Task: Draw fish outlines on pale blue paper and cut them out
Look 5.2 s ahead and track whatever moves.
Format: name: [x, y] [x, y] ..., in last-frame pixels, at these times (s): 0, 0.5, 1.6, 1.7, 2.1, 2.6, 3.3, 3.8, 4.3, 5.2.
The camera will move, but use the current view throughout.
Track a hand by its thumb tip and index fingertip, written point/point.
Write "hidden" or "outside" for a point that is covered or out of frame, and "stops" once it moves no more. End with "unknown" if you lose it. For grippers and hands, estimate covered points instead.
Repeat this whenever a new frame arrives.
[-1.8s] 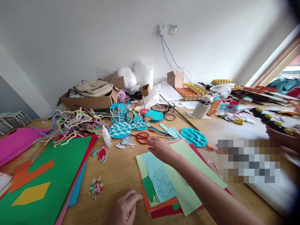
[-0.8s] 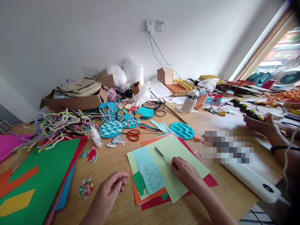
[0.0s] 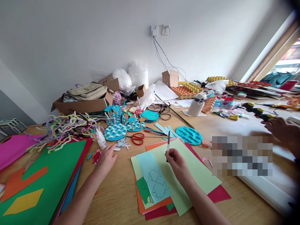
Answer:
black and clear pen: [168, 144] [168, 146] [159, 150] [159, 150] [159, 150] [166, 150] [162, 152] stops
pale blue paper with fish outlines: [153, 177] [153, 177] [153, 177] [153, 177] [153, 177] [155, 177] [154, 178] [153, 168] [146, 164] hidden
left hand: [114, 153]/[118, 145] [117, 153]/[121, 147] [137, 161]/[139, 156] [137, 161]/[139, 157] [137, 160]/[139, 157] [137, 158]/[140, 156] [136, 159]/[139, 160] [138, 156]/[134, 157] [127, 153]/[126, 153] unknown
right hand: [166, 153]/[167, 156] [165, 154]/[166, 155] [163, 161]/[164, 161] [163, 162]/[164, 161] [163, 162]/[163, 161] [169, 161]/[166, 155] [161, 164]/[159, 164] [162, 156]/[158, 160] [159, 162]/[158, 169] [169, 166]/[167, 170]

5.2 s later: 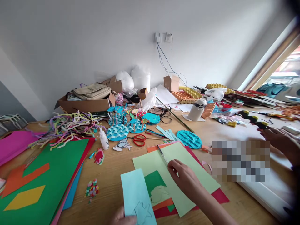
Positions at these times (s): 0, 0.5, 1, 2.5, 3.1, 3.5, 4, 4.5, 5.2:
red-handled scissors: [138, 139] [138, 139] [138, 138] [156, 163] [153, 165] [139, 208] [134, 200] [136, 199] [137, 198]
pale blue paper with fish outlines: hidden hidden [124, 191] [126, 173] [122, 172] [106, 166] [113, 169] [116, 169] [119, 170]
right hand: [171, 167]/[169, 172] [145, 142]/[142, 142] [137, 139]/[139, 136] [146, 164]/[153, 166] [142, 163]/[148, 165] [135, 208]/[140, 218] [125, 193]/[133, 212] [126, 190]/[132, 207] [131, 190]/[132, 207]

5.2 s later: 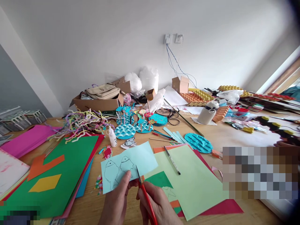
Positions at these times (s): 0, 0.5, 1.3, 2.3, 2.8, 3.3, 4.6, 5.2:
red-handled scissors: [145, 194] [147, 195] [147, 194] [148, 195] [150, 195] [150, 194] [150, 198] [152, 196]
pale blue paper with fish outlines: [128, 166] [130, 167] [132, 168] [134, 173] [135, 173] [135, 176] [130, 186] [127, 190]
left hand: [132, 169]/[126, 162] [133, 173]/[128, 170] [136, 175]/[128, 165] [137, 180]/[134, 179] [138, 180]/[137, 180] [139, 182]/[138, 186] [137, 188]/[136, 180] [135, 193]/[130, 182]
right hand: [139, 186]/[139, 202] [142, 190]/[134, 198] [143, 185]/[138, 200] [142, 186]/[135, 200] [144, 188]/[138, 199] [144, 183]/[145, 205] [145, 185]/[145, 205] [148, 183]/[148, 202]

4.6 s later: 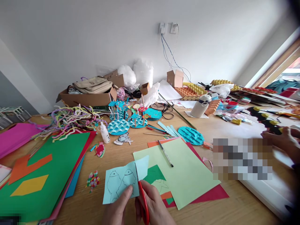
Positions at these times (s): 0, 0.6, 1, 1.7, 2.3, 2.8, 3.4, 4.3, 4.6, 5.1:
red-handled scissors: [142, 193] [145, 190] [156, 173] [171, 155] [175, 156] [173, 155] [159, 157] [141, 195] [138, 193] [137, 190]
pale blue paper with fish outlines: [122, 182] [119, 186] [133, 175] [154, 150] [159, 149] [156, 149] [137, 163] [122, 150] [124, 152] [126, 154]
blank pale blue paper offcut: hidden [147, 175] [147, 175] [147, 186] [79, 160] [50, 165] stops
left hand: [129, 184]/[129, 176] [127, 189]/[123, 178] [141, 188]/[140, 175] [141, 175]/[148, 171] [79, 153]/[85, 144] unknown
right hand: [137, 181]/[137, 200] [140, 178]/[141, 197] [145, 180]/[150, 174] [163, 157]/[165, 152] [166, 156]/[168, 151] [164, 157]/[166, 152] [151, 166]/[152, 158] [136, 190]/[143, 206] [133, 185]/[139, 201] [132, 182]/[138, 198]

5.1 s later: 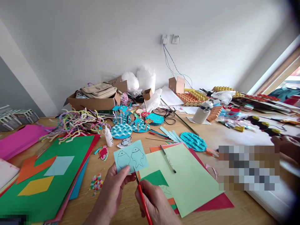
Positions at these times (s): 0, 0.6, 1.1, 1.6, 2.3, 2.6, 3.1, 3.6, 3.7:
red-handled scissors: [142, 194] [142, 193] [141, 193] [142, 192] [142, 193] [143, 194] [145, 197] stops
pale blue paper with fish outlines: [131, 157] [132, 159] [132, 163] [133, 164] [134, 169] [135, 169] [136, 172] [138, 175] [138, 175]
left hand: [132, 165]/[133, 161] [133, 166]/[133, 162] [133, 170]/[135, 168] [134, 171]/[137, 169] [134, 171]/[136, 171] [135, 171]/[137, 171] [137, 173]/[139, 175] [138, 177]/[142, 178] [138, 177]/[141, 179]
right hand: [137, 185]/[142, 202] [137, 185]/[144, 204] [135, 186]/[141, 206] [137, 188]/[145, 204] [136, 189]/[144, 206] [139, 188]/[144, 206] [141, 189]/[138, 206] [142, 189]/[135, 203] [141, 190]/[136, 204]

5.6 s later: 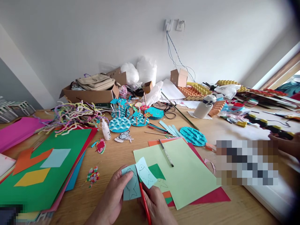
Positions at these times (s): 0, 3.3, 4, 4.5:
red-handled scissors: [142, 194] [130, 173] [129, 174] [138, 165]
pale blue paper with fish outlines: [131, 183] [120, 188] stops
small pale blue piece with one fish: [146, 173] [135, 157] [135, 157] hidden
right hand: [138, 186]/[143, 202] [130, 177]/[129, 174] [129, 178]/[129, 175] [132, 171]/[134, 168]

